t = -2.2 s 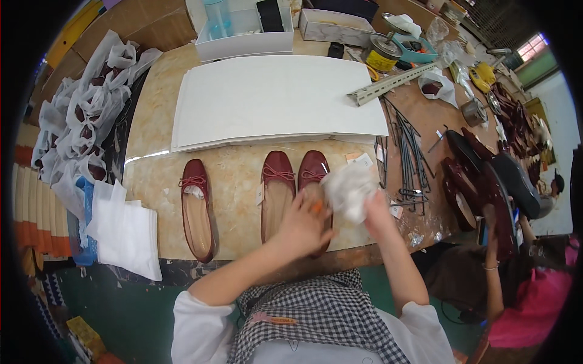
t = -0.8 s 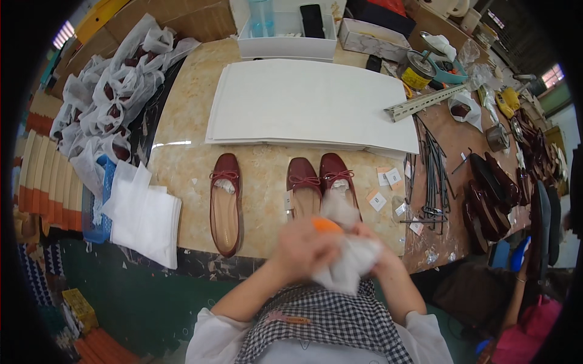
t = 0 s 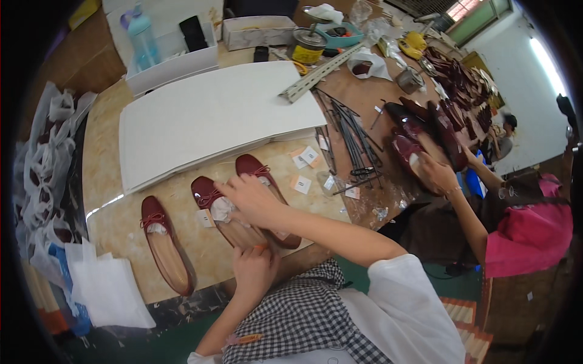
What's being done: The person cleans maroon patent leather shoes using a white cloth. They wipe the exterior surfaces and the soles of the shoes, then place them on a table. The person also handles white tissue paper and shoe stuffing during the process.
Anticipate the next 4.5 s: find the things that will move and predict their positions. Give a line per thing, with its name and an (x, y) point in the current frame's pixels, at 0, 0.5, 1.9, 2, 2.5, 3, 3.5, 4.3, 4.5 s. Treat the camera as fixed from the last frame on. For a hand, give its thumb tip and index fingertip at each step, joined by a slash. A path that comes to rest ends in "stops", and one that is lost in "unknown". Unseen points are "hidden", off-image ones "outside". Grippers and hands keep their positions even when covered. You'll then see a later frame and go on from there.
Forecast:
maroon patent ballet flat: (166, 246) (166, 246) (195, 197) (196, 198) (210, 213) (150, 255) stops
maroon patent ballet flat: (228, 218) (243, 226) (243, 226) (243, 226) (243, 226) (237, 215) (210, 208) (207, 215) (203, 231)
white tissue paper: (221, 209) (214, 211) hidden hidden hidden (221, 205) (209, 189) (200, 197) (196, 214)
thin dark shoe support rod: hidden (365, 163) (226, 199) (222, 199) (213, 208) (146, 262) stops
thin dark shoe support rod: hidden hidden hidden hidden hidden (365, 144) (333, 159) (225, 212) (209, 238)
left hand: (274, 255)/(267, 256) (146, 266)/(134, 256) (176, 232)/(191, 207) (178, 232)/(191, 207) (196, 251)/(205, 223) (223, 233)/(206, 216) (197, 230)/(217, 215) (208, 249)/(206, 224) (189, 248)/(190, 237)
right hand: (228, 218)/(218, 195) (354, 169)/(361, 170) (261, 237)/(248, 218) (257, 235)/(244, 216) (233, 242)/(225, 222) (359, 160)/(364, 158) (307, 208)/(303, 188) (236, 241)/(230, 217) (288, 210)/(280, 197)

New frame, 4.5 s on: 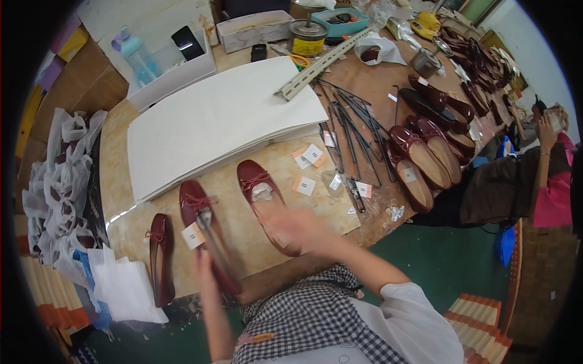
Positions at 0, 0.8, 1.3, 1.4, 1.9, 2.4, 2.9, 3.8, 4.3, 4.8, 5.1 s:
maroon patent ballet flat: (161, 259) (161, 259) (161, 259) (161, 259) (156, 252) (97, 188) (98, 226) stops
maroon patent ballet flat: (208, 235) (184, 239) (184, 239) (184, 239) (187, 226) (117, 182) (108, 187) stops
maroon patent ballet flat: (267, 206) (230, 205) (218, 215) (221, 219) (218, 242) (167, 208) (126, 174) stops
maroon patent ballet flat: (420, 157) (420, 157) (420, 157) (420, 157) (420, 157) (420, 157) (426, 142) (218, 246) (210, 249) stops
maroon patent ballet flat: (437, 149) (437, 149) (437, 149) (437, 149) (437, 149) (437, 149) (444, 135) (253, 240) (238, 241) stops
maroon patent ballet flat: (409, 177) (409, 177) (409, 177) (409, 177) (409, 177) (409, 177) (409, 177) (283, 212) (273, 218) stops
white tissue paper: (261, 192) (221, 185) (206, 198) (210, 198) hidden hidden hidden hidden hidden hidden hidden
white tissue paper: (204, 218) (190, 222) (179, 225) (179, 225) hidden hidden hidden hidden hidden hidden hidden
white tissue paper: hidden hidden hidden hidden hidden (218, 115) (218, 115) (218, 115) (208, 120) (278, 237) (340, 180)
thin dark shoe support rod: (214, 241) (192, 248) (175, 252) (175, 252) hidden hidden hidden hidden hidden hidden hidden
thin dark shoe support rod: hidden (270, 203) (228, 213) (228, 210) (213, 255) hidden hidden hidden hidden hidden hidden
left hand: (196, 251)/(199, 240) (210, 230)/(237, 214) (207, 246)/(212, 215) (215, 251)/(218, 218) (200, 261)/(185, 242) (104, 195)/(94, 182) (288, 231)/(289, 199) (214, 258)/(197, 243) (212, 131)/(207, 117) (273, 236)/(269, 222) (309, 220)/(288, 206)
right hand: (285, 214)/(278, 201) (298, 229)/(289, 209) (255, 238)/(245, 220) (248, 233)/(240, 212) (314, 205)/(310, 186) (440, 161)/(447, 149) (442, 158)/(446, 161) (294, 242)/(288, 230) (323, 235)/(320, 206) (302, 255)/(294, 216) (329, 197)/(328, 175)

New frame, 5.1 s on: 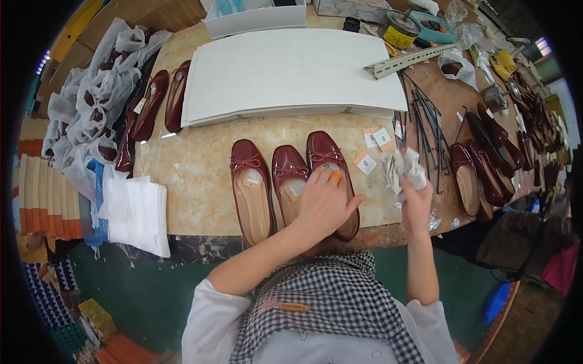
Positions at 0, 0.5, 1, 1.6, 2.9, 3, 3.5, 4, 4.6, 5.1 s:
maroon patent ballet flat: (332, 185) (325, 180) (327, 165) stops
white tissue paper: (404, 170) (367, 160) (324, 150) stops
white tissue paper: (291, 73) (291, 73) (291, 73) (340, 225) (292, 180) stops
white tissue paper: hidden hidden hidden (282, 70) (282, 70) (282, 70) (316, 199) (278, 159) (251, 193) (245, 186)
left hand: (360, 198)/(342, 178) (360, 254)/(345, 218) (313, 114)/(304, 85) (344, 243)/(349, 233) (313, 126)/(295, 110) (287, 75)/(277, 59) (331, 243)/(330, 228) (260, 192)/(259, 179) (295, 237)/(275, 212) (237, 212)/(232, 192)
right hand: (388, 182)/(391, 162) (325, 174)/(319, 159) (354, 167)/(357, 142) (338, 215)/(338, 175) (312, 186)/(308, 158) (322, 196)/(319, 169) (337, 196)/(324, 183) (283, 167)/(279, 153) (248, 179)/(243, 151) (430, 150)/(435, 149)

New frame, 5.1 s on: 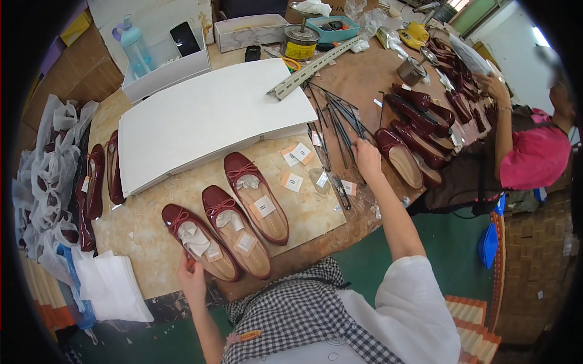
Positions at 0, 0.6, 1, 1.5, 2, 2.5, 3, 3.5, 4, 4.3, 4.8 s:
maroon patent ballet flat: (200, 243) (183, 215) (193, 225) (146, 268) stops
maroon patent ballet flat: (237, 231) (237, 231) (237, 231) (237, 231) (209, 228) (193, 216) (201, 222) (171, 241) stops
maroon patent ballet flat: (257, 198) (257, 198) (257, 198) (257, 198) (257, 198) (257, 198) (257, 198) (255, 199) (206, 209) (199, 215) (218, 228)
white tissue paper: (247, 183) (247, 183) (247, 183) (247, 183) (247, 183) (247, 183) (247, 183) (246, 183) (200, 186) (194, 195) hidden
white tissue paper: (229, 219) (229, 219) (229, 219) (229, 219) (201, 209) (182, 201) (191, 206) hidden hidden hidden hidden
white tissue paper: (193, 238) (181, 207) (186, 211) (139, 258) stops
thin dark shoe support rod: (353, 136) (213, 211) (203, 211) (140, 274) stops
thin dark shoe support rod: hidden hidden hidden (345, 134) (358, 154) (215, 219) (206, 218) (166, 250) stops
thin dark shoe support rod: hidden hidden hidden hidden hidden hidden hidden (358, 143) (228, 211) (216, 216) (221, 219)
left hand: (194, 263)/(184, 247) (173, 241)/(186, 213) (185, 264)/(193, 224) (210, 252)/(189, 236) (188, 244)/(218, 228) (180, 240)/(185, 216) (195, 257)/(205, 227) (249, 216)/(231, 198) (201, 226)/(201, 204) (192, 239)/(194, 210) (221, 249)/(214, 223)
right hand: (353, 145)/(357, 142) (237, 242)/(221, 220) (212, 242)/(202, 220) (341, 148)/(347, 141) (366, 148)/(363, 145) (244, 244)/(232, 228) (222, 244)/(219, 229) (362, 163)/(366, 162) (257, 235)/(246, 223) (246, 238)/(232, 227) (239, 244)/(233, 231)

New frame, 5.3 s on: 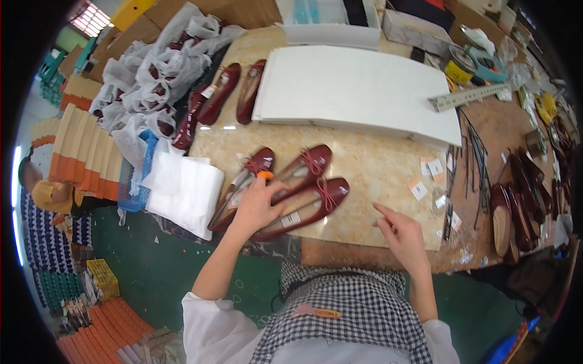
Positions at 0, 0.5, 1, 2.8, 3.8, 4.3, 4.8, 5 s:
maroon patent ballet flat: (250, 91) hidden hidden (338, 202) (371, 191) (398, 177) (499, 112) (499, 112)
maroon patent ballet flat: (240, 188) (198, 152) (215, 130) (234, 85) stops
maroon patent ballet flat: (296, 173) (241, 121) (244, 104) (251, 91) stops
maroon patent ballet flat: (303, 208) (279, 171) (259, 165) hidden hidden hidden hidden hidden
translucent white shoe bag: hidden hidden hidden (292, 179) (309, 147) (394, 159) (504, 113) (504, 113)
left hand: (284, 207)/(284, 188) (212, 140)/(232, 125) (209, 117)/(225, 104) (302, 166)/(298, 157) (331, 142)/(341, 124) (417, 256)/(433, 252) (393, 240)/(410, 220) (425, 327)/(460, 315)
right hand: (386, 221)/(381, 204) (404, 227)/(400, 214) (398, 215)/(393, 203) (370, 226)/(377, 198) (409, 237)/(395, 245) (428, 221)/(417, 210) (481, 123)/(482, 119) (451, 165)/(447, 155)

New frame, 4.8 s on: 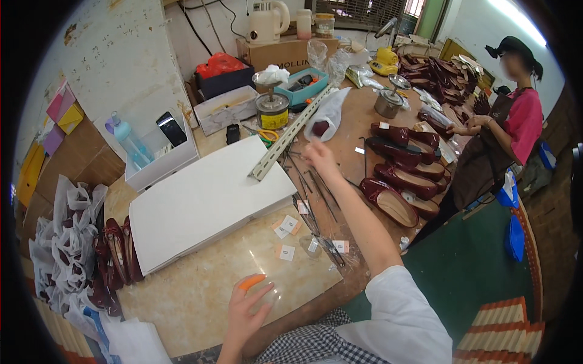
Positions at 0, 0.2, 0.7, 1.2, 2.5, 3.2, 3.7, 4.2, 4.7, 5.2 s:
maroon patent ballet flat: (389, 202) (389, 202) (387, 200) (314, 245) (208, 315) (208, 315) (208, 315) (208, 315) (217, 319) (230, 317)
maroon patent ballet flat: (406, 180) (406, 180) (406, 180) (331, 218) (211, 280) (211, 280) (211, 280) (211, 280) (233, 289) (244, 289)
maroon patent ballet flat: hidden hidden hidden hidden (250, 273) (250, 273) (253, 273) (261, 275) (275, 273) (275, 272)
white tissue paper: (210, 200) (210, 200) (210, 200) (210, 200) (295, 272) (284, 294) (292, 276) (262, 268) (268, 258) (269, 259)
white tissue paper: hidden hidden hidden hidden hidden (199, 210) (199, 210) (199, 210) (199, 210) (187, 212)
left hand: (276, 311)/(276, 290) outside/(311, 359) outside (252, 307)/(252, 291) (289, 299)/(284, 291) (269, 283)/(277, 272) (314, 304)/(281, 282) (319, 315)/(285, 288) (268, 321)/(259, 312) (199, 206)/(189, 195)
right hand: (307, 151)/(310, 144) (299, 211)/(293, 204) (402, 198)/(404, 193) (345, 239)/(339, 225) (303, 268)/(294, 261) (290, 305)/(273, 281) (293, 272)/(287, 263) (259, 268)/(252, 247) (290, 269)/(283, 255) (306, 269)/(300, 254)

